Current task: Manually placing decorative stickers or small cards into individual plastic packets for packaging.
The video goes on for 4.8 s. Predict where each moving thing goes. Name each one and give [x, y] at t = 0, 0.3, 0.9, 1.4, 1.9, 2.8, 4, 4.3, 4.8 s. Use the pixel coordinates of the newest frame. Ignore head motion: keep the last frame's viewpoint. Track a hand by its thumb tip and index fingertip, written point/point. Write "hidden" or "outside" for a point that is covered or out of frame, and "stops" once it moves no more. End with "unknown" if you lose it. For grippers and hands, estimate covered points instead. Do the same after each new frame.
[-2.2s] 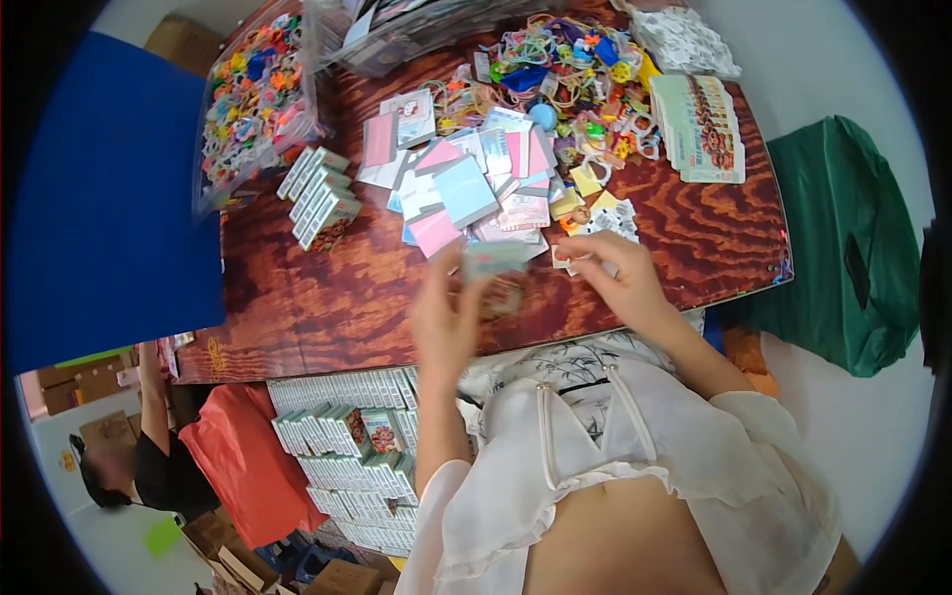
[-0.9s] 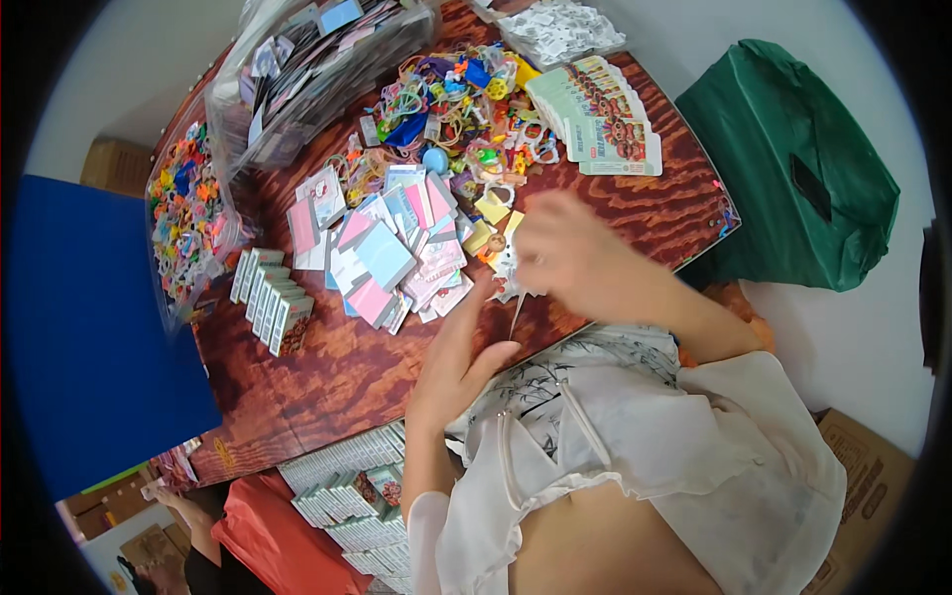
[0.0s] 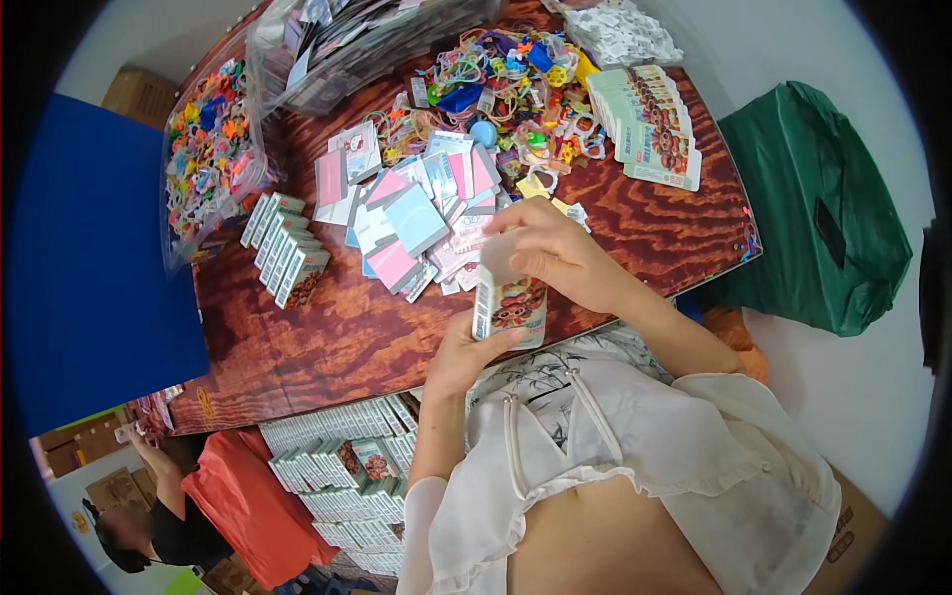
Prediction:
green printed carton: [510, 305] [513, 298] [519, 291] [527, 307] [522, 315] [529, 314] [518, 311] stops
left hand: [520, 336]/[516, 302] [510, 321]/[508, 292] [493, 306]/[448, 256] [503, 318]/[488, 277] [505, 317]/[473, 275] [514, 325]/[482, 269] [502, 313]/[466, 270] [508, 317]/[473, 270] [509, 321]/[475, 269]
right hand: [506, 277]/[517, 273] [516, 284]/[531, 279] [521, 265]/[523, 218] [524, 268]/[523, 260] [519, 287]/[513, 274] [520, 245]/[517, 244] [514, 270]/[516, 264] [512, 261]/[519, 260] [525, 273]/[531, 269]

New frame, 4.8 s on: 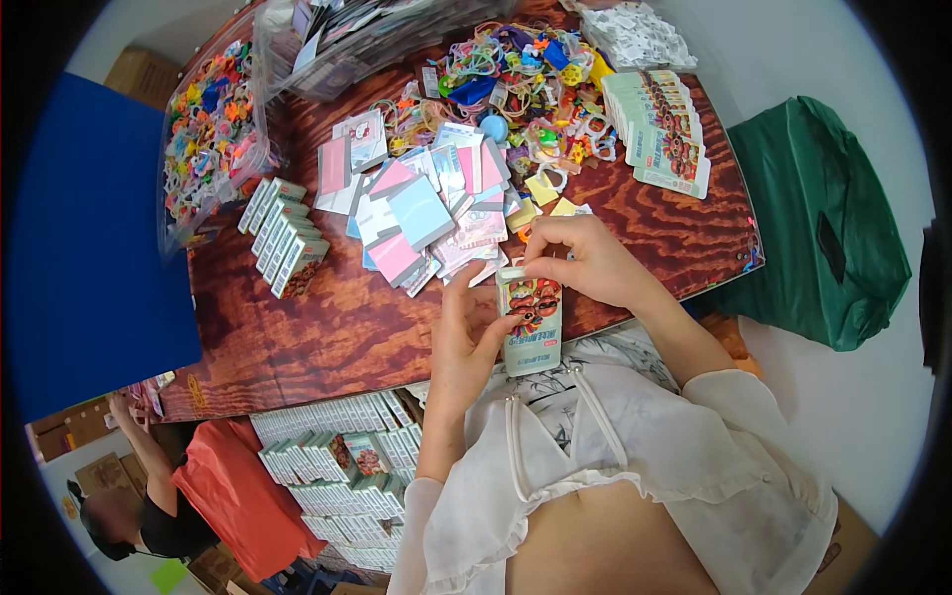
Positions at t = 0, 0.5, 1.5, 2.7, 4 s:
green printed carton: [530, 318] [512, 317] [405, 309] [466, 288] [470, 299]
left hand: [513, 320]/[481, 265] [495, 311]/[474, 267] [441, 324]/[381, 292] [482, 312]/[435, 268] [483, 319]/[445, 260]
right hand: [531, 273]/[538, 269] [529, 288]/[514, 273] [444, 223]/[429, 214] [522, 247]/[514, 248] [537, 223]/[542, 211]

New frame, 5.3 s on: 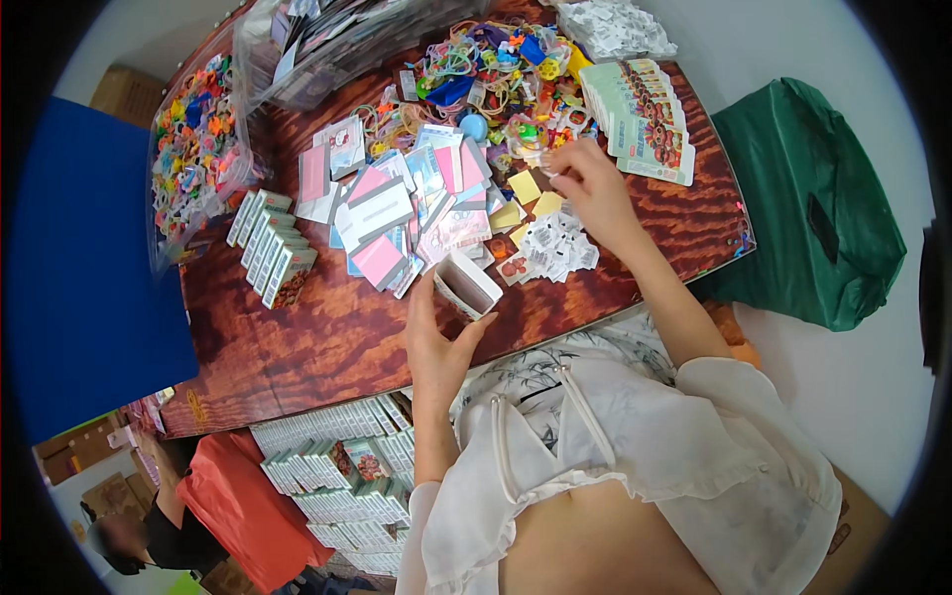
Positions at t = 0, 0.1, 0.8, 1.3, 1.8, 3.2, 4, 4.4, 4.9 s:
small yellow card: [524, 186] [524, 186] [524, 186] [524, 186] [524, 186] [524, 186] [524, 186] [520, 187] [545, 202]
right hand: [559, 181]/[556, 168] [563, 177]/[560, 169] [503, 263]/[501, 255] [563, 216]/[567, 209] [557, 218]/[562, 214] [570, 216]/[557, 196] [567, 216]/[562, 199] [529, 191]/[521, 173] [556, 214]/[561, 206]

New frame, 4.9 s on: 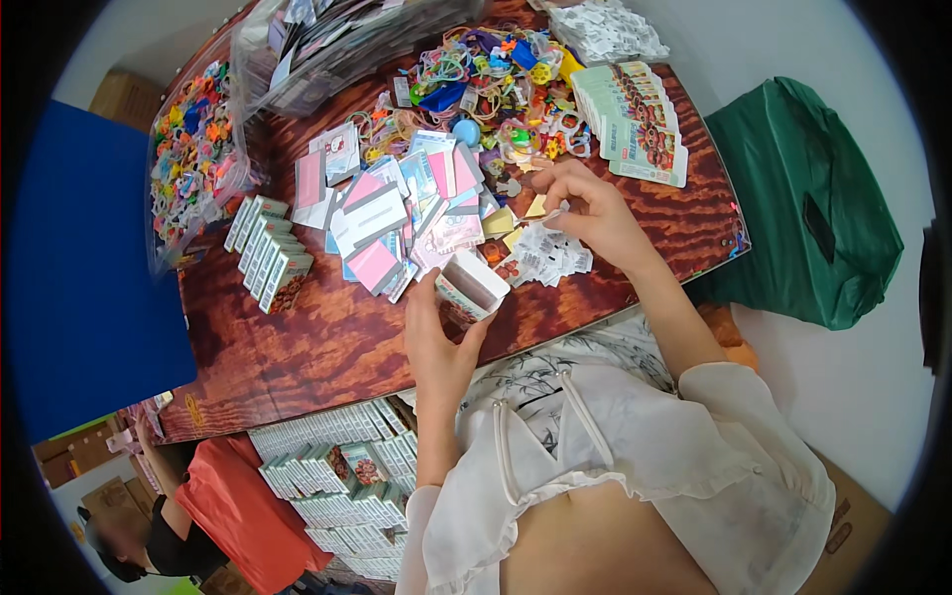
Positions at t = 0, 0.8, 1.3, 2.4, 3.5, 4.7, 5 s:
green printed carton: [469, 290] [450, 294] [449, 284] [494, 310] [505, 312] [506, 314] [484, 310]
left hand: [486, 320]/[438, 275] [476, 307]/[421, 274] [484, 302]/[422, 272] [483, 319]/[460, 274] [496, 324]/[459, 270] [496, 317]/[482, 279] [475, 315]/[458, 280]
right hand: [549, 218]/[553, 210] [476, 291]/[465, 274] [580, 575]/outside [503, 273]/[490, 262] [494, 274]/[495, 270] [513, 285]/[500, 278] [499, 294]/[483, 276]

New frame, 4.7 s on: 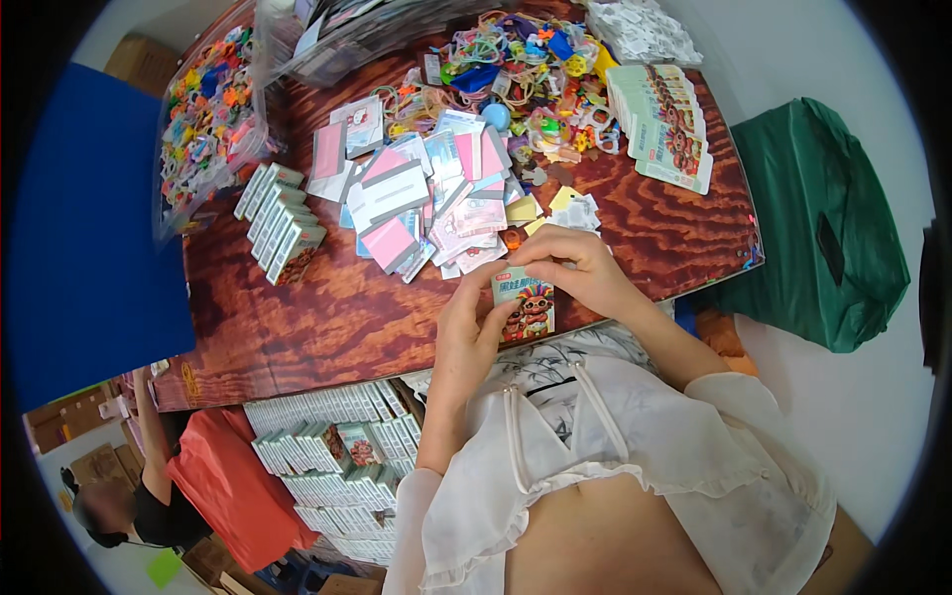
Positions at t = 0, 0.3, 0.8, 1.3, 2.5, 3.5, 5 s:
green printed carton: [524, 303] [503, 297] [302, 285] [298, 268] [307, 265] stops
green printed carton: [674, 161] [674, 161] [674, 161] [660, 159] [508, 335] [518, 295] [520, 319]
left hand: [511, 306]/[500, 265] [490, 302]/[476, 265] [290, 285]/[272, 268] [293, 274]/[263, 257] [542, 360]/[540, 302] [499, 310]/[487, 274] [496, 314]/[492, 268]
right hand: [532, 275]/[520, 267] [517, 282]/[502, 263] [573, 210]/[565, 202] [679, 173]/[693, 144] [525, 320]/[511, 311] [529, 262]/[523, 252] [533, 284]/[518, 271]

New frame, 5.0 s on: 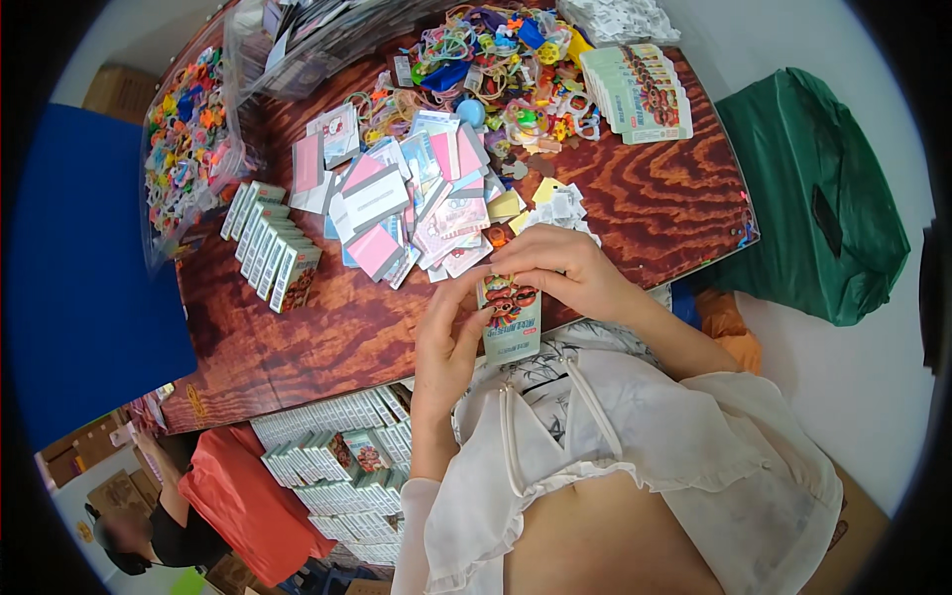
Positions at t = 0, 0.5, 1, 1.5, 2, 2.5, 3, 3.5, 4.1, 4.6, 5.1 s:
green printed carton: [510, 317] [433, 298] [401, 305] [445, 286] [446, 288] [456, 274] [464, 274] [466, 275] [483, 291] [473, 277] [472, 274]
white and grey card packet: [370, 202] [370, 202] [368, 210] [489, 253] hidden hidden hidden hidden hidden hidden hidden
small white barcode tag: hidden hidden hidden hidden hidden hidden hidden [561, 205] [575, 201] [592, 184] [590, 164]
left hand: [486, 314]/[478, 268] [486, 310]/[404, 255] [439, 327]/[379, 282] [460, 308]/[412, 265] [468, 306]/[420, 262] [475, 303]/[424, 261] [484, 305]/[434, 263] [486, 309]/[436, 262] [493, 322]/[453, 257] [492, 309]/[443, 261] [493, 310]/[442, 263]
right hand: [520, 281]/[503, 269] [454, 255]/[449, 246] [422, 197]/[405, 192] [499, 221]/[498, 215] [481, 262]/[463, 235] [568, 202]/[572, 195] [569, 219]/[570, 209] [574, 217]/[573, 208] [581, 199]/[581, 197] [590, 176]/[583, 168] [570, 142]/[564, 139]

